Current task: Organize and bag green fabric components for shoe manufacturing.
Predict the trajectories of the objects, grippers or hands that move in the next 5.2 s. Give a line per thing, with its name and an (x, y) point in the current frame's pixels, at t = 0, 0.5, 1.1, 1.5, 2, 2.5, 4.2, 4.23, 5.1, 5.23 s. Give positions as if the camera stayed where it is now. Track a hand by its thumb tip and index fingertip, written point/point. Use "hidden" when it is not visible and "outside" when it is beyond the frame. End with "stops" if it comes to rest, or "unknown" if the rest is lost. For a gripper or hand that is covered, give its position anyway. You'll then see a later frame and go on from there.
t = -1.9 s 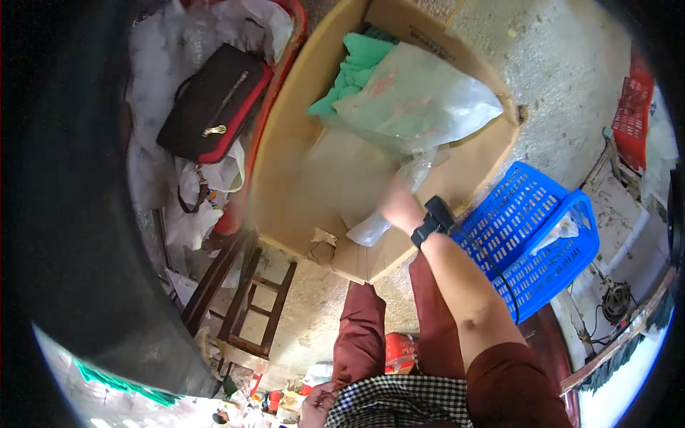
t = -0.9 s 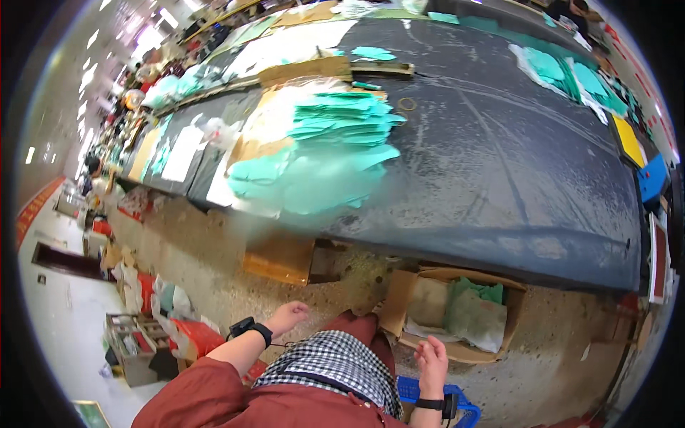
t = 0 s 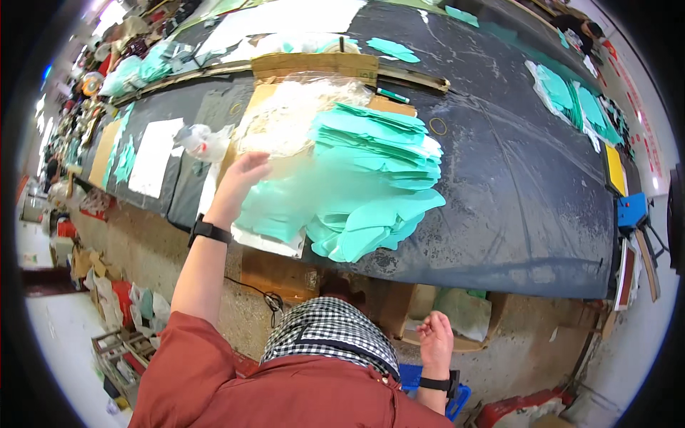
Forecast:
left hand: (269, 167)/(270, 158) (330, 148)/(334, 140) (359, 200)/(361, 199) (363, 200)/(367, 198) (366, 198)/(366, 195) (360, 195)/(360, 191) (362, 206)/(368, 208) (359, 207)/(366, 209) (322, 185)/(326, 183) (283, 168)/(284, 165)
right hand: (438, 317)/(436, 315) (450, 266)/(448, 262) (441, 131)/(441, 126) (397, 104)/(399, 100) (387, 109)/(388, 107) (395, 104)/(397, 106) (358, 94)/(353, 91) (359, 95)/(356, 93) (360, 93)/(364, 89) (359, 90)/(364, 86)

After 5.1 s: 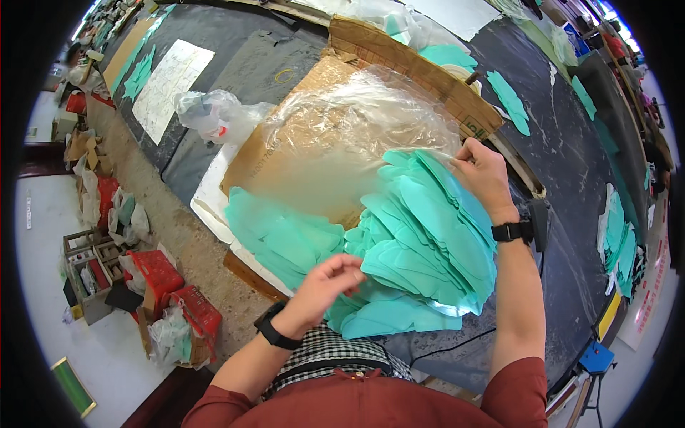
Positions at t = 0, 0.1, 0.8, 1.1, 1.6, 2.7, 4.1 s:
clear plastic bag: (364, 118) (364, 117) (380, 113) (376, 114) (372, 126) (366, 134) (359, 137)
left hand: (358, 274)/(363, 264) (319, 226)/(322, 214) (365, 112)/(361, 77) (371, 112)/(366, 111) (384, 148)/(379, 146) (389, 168)/(385, 169) (285, 165)/(275, 137)
right hand: (459, 162)/(466, 158) (462, 165)/(470, 162) (516, 283)/(520, 278) (506, 302)/(510, 298) (496, 304)/(502, 299) (476, 142)/(482, 146) (492, 119)/(495, 95)

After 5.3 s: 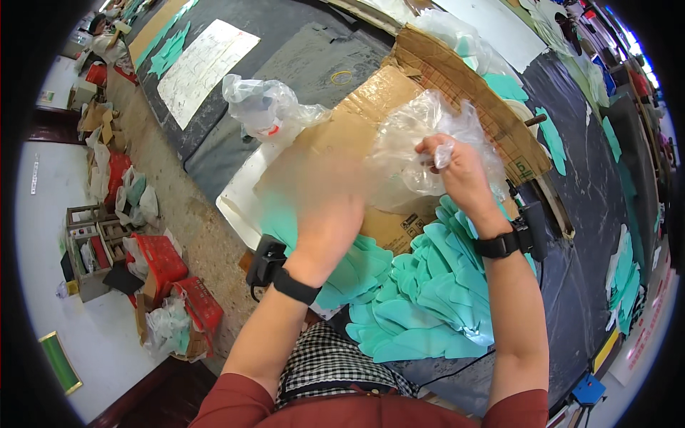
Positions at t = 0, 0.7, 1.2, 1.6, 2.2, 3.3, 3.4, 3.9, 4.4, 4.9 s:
clear plastic bag: (423, 150) (484, 139) (479, 129) (477, 130) (472, 134) (510, 125) (514, 127) (574, 200) (628, 316) (560, 424)
left hand: (354, 195)/(356, 172) (368, 226)/(377, 206) (468, 281)/(482, 265) (398, 223)/(403, 201) (394, 230)/(406, 201) (394, 228)/(405, 201) (392, 228)/(405, 202) (385, 232)/(397, 202) (390, 227)/(396, 200) (440, 321)/(443, 293)
right hand: (431, 154)/(421, 155) (561, 132)/(554, 126) (441, 171)/(458, 118) (441, 159)/(457, 153) (435, 164)/(439, 166) (545, 127)/(537, 119) (552, 132)/(545, 123) (643, 230)/(639, 214) unknown

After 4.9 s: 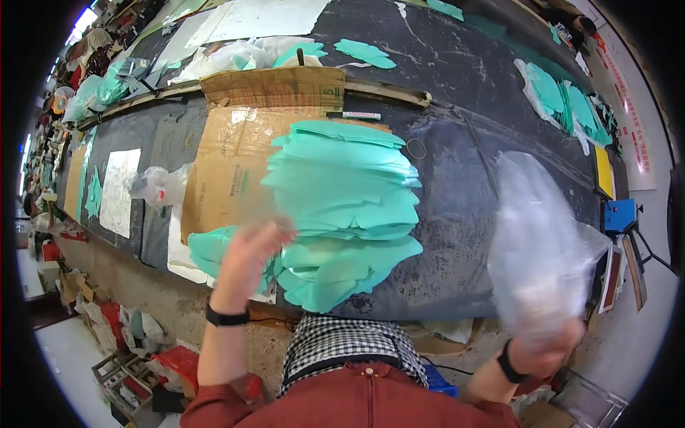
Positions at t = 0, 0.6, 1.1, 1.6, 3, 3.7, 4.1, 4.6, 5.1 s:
clear plastic bag: (541, 246) (340, 263) (397, 302) (333, 354) (231, 280) (235, 293) (232, 330) hidden hidden
small stack of green fabric pieces: (223, 255) (223, 255) (223, 255) (223, 255) (225, 257) (215, 261) (235, 295) hidden hidden
left hand: (271, 227)/(284, 213) (258, 253)/(276, 232) (401, 364)/(429, 350) (299, 394)/(315, 371) (229, 290)/(238, 286) (220, 292)/(237, 282) (234, 313)/(244, 297) unknown
right hand: (545, 351)/(558, 314) (402, 347)/(399, 328) (448, 367)/(439, 295) (387, 363)/(370, 351) (240, 228)/(242, 219) (227, 250)/(234, 244) (227, 320)/(232, 308) (232, 260)/(234, 241) (242, 252)/(240, 232)

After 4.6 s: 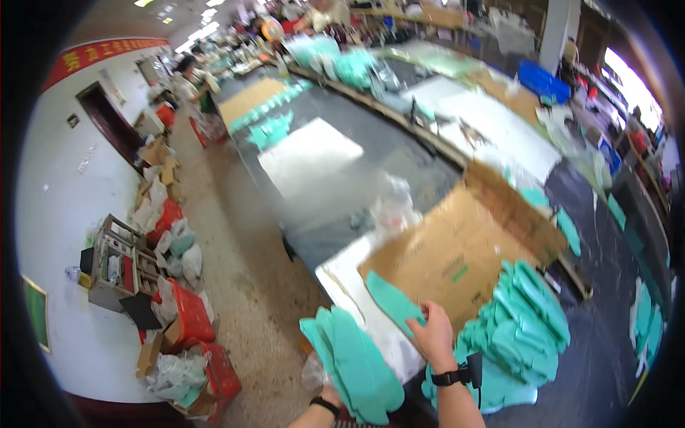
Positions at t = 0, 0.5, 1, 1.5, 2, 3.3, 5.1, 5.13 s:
clear plastic bag: hidden hidden hidden hidden hidden (310, 376) outside outside
small stack of green fabric pieces: hidden hidden hidden hidden hidden (308, 370) outside outside
right hand: (407, 323)/(420, 309) (401, 318)/(416, 303) (402, 315)/(416, 302) (401, 314)/(415, 305) (400, 316)/(413, 309) (400, 318)/(407, 301) outside outside

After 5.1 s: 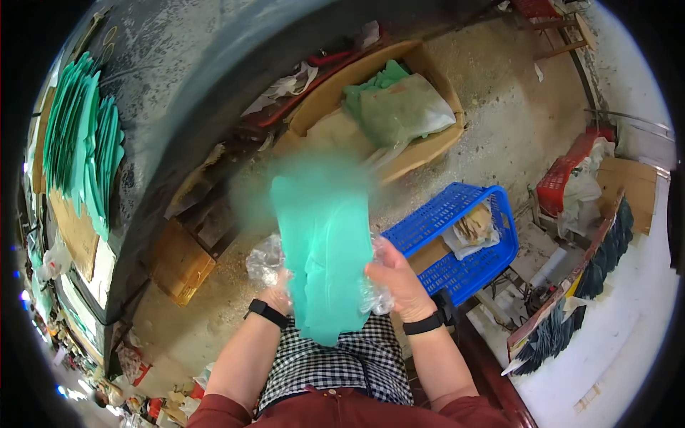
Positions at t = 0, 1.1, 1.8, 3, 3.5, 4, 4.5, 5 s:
clear plastic bag: (318, 274) (384, 173) (363, 130) (363, 130) (363, 130) (363, 130) (363, 130) hidden
small stack of green fabric pieces: (323, 255) (352, 172) (358, 132) stops
left hand: (302, 241)/(325, 243) (341, 163)/(348, 161) (353, 207)/(362, 205) (268, 268)/(271, 268) (283, 259)/(285, 261) (291, 264)/(294, 266) (283, 270)/(289, 265) (167, 301)/(179, 286)
right hand: (361, 266)/(354, 239) (379, 142)/(383, 136) (409, 193)/(411, 188) (368, 154)/(371, 147) (338, 165)/(338, 162) (409, 113)/(422, 108) (383, 174)/(382, 170) (264, 174)/(263, 163)

